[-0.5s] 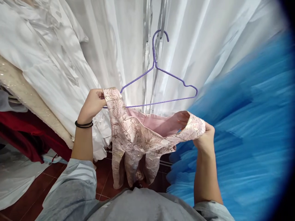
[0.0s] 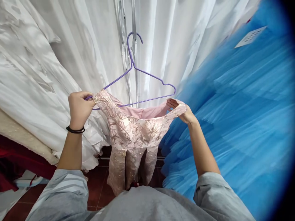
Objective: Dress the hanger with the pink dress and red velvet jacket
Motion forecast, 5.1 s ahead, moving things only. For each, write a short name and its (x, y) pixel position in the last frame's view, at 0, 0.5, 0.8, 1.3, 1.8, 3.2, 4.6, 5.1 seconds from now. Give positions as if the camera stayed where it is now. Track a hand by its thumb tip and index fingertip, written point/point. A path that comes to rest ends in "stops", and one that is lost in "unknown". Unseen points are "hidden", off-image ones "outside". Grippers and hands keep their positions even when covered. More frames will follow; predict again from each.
red velvet jacket: hidden hidden hidden hidden hidden (134, 179) (167, 127) (95, 180)
left hand: (99, 98)/(96, 99) (96, 96)/(95, 94) (100, 98)/(101, 93) (104, 88)/(104, 90) (106, 91)/(108, 90) (131, 160)/(126, 169) (117, 156)/(118, 156) (71, 148)/(69, 152)
right hand: (176, 104)/(170, 100) (164, 91)/(168, 91) (169, 96)/(170, 94) (164, 82)/(164, 84) (159, 85)/(165, 92) (139, 163)/(136, 158) (196, 69)/(180, 63) (108, 171)/(100, 151)

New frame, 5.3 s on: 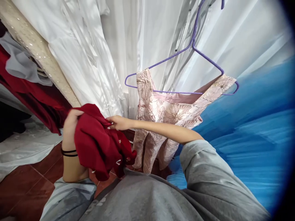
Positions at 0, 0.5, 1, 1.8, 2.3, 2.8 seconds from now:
red velvet jacket: (100, 142) (104, 99) (151, 105) (148, 104) (147, 100) (155, 98)
left hand: (82, 112)/(79, 115) (87, 83)/(83, 85) (161, 60)/(158, 67) (168, 68)/(163, 66) (167, 69)/(162, 67) (147, 70)/(141, 78)
right hand: (108, 129)/(105, 123) (126, 61)/(130, 59) (169, 40)/(174, 40) unknown

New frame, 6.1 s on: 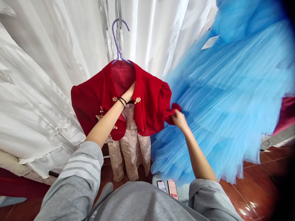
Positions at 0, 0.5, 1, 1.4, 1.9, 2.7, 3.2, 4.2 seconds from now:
red velvet jacket: (127, 98) (120, 98) (121, 100) (123, 102) (121, 104) (124, 103) (126, 105) (124, 102)
right hand: (174, 114)/(172, 111) (161, 118)/(160, 116) (159, 118)/(161, 113) (165, 105)/(162, 107) (135, 108)/(144, 97) (124, 119)/(131, 107) (135, 127)/(132, 121) (151, 128)/(149, 131)

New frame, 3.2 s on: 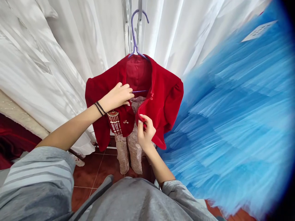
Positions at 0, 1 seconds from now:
left hand: (132, 100)/(131, 100) (124, 97)/(119, 98)
right hand: (141, 124)/(139, 118) (160, 129)/(158, 132)

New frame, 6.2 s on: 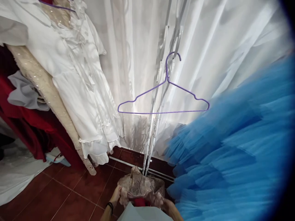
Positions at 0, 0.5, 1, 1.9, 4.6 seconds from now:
pink brocade dress: hidden (141, 157) (146, 151) (163, 141) (157, 138)

